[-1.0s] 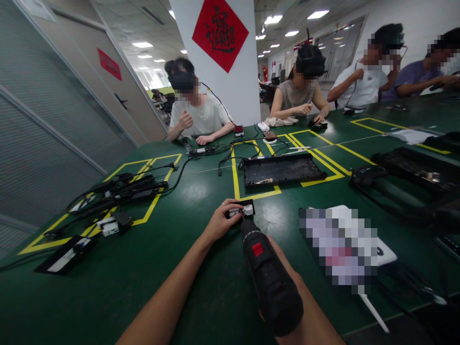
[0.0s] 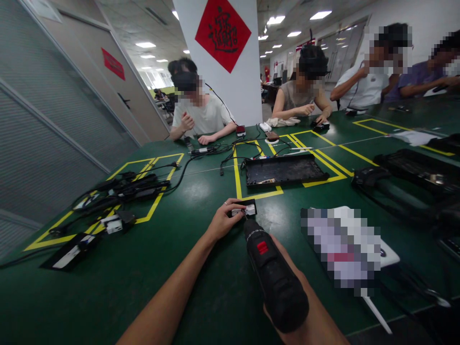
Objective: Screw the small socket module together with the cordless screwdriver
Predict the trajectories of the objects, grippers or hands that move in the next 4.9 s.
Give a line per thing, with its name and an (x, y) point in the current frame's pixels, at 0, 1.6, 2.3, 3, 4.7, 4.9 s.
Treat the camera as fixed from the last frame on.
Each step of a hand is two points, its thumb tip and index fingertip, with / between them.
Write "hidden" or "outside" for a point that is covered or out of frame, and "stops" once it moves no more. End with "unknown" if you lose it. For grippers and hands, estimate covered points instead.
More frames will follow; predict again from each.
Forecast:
right hand: (268, 275)/(265, 237) (271, 268)/(272, 239) (281, 262)/(273, 239) (282, 259)/(271, 241) (267, 271)/(271, 240) (268, 268)/(271, 240)

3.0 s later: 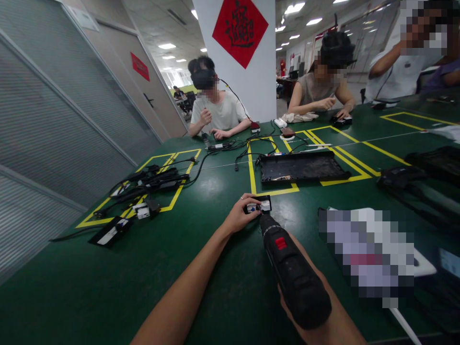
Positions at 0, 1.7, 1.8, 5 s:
right hand: (299, 256)/(287, 237) (283, 266)/(287, 236) (284, 263)/(287, 236) unknown

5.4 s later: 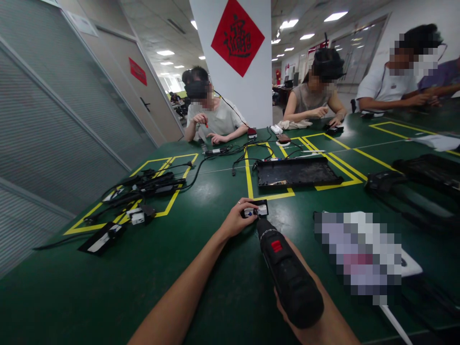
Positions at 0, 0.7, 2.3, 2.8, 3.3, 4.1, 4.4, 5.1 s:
black cordless screwdriver: (285, 268) (286, 269) hidden hidden hidden hidden (290, 265) (292, 261)

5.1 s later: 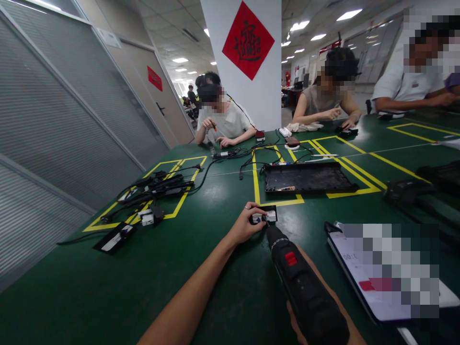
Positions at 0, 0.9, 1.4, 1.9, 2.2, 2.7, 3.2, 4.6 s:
right hand: (310, 244)/(278, 258) (306, 253)/(282, 253) (304, 262)/(286, 252) (306, 256)/(285, 252) (306, 260)/(286, 251) (307, 264)/(284, 254) (299, 289)/(290, 252) (291, 299)/(291, 254)

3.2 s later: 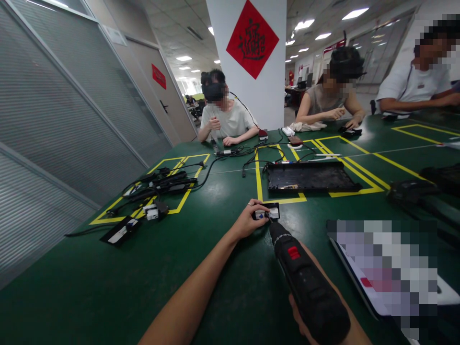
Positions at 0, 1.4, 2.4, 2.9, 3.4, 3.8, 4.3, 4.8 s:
right hand: (302, 280)/(294, 246) (294, 290)/(294, 248) (303, 286)/(298, 249) (306, 279)/(297, 250) (303, 281)/(297, 250) (297, 270)/(297, 245) (302, 269)/(296, 245) (306, 258)/(287, 248)

